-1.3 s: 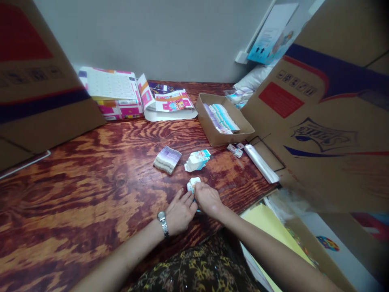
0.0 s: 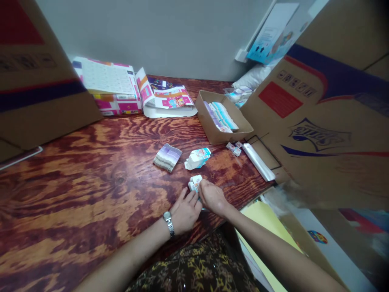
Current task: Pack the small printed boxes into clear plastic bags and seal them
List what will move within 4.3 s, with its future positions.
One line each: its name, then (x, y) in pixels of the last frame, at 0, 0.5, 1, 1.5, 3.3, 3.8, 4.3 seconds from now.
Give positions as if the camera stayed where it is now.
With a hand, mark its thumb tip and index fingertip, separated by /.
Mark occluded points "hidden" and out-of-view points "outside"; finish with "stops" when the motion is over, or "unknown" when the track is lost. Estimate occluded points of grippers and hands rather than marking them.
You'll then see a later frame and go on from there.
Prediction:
small white and teal printed box: (199, 200) (204, 197) (205, 198) (200, 196) (196, 188) (198, 184) (197, 180)
left hand: (198, 213)/(201, 205) (199, 198)/(199, 200) (201, 195)/(201, 198) (191, 194)/(191, 199) (191, 183)/(192, 186) (192, 182)/(193, 184) (194, 181)/(193, 182)
right hand: (200, 189)/(201, 188) (205, 186)/(206, 185) (209, 186)/(206, 187) (208, 183)/(204, 186) (202, 189)/(200, 186) (205, 199)/(206, 196) (208, 203)/(207, 198)

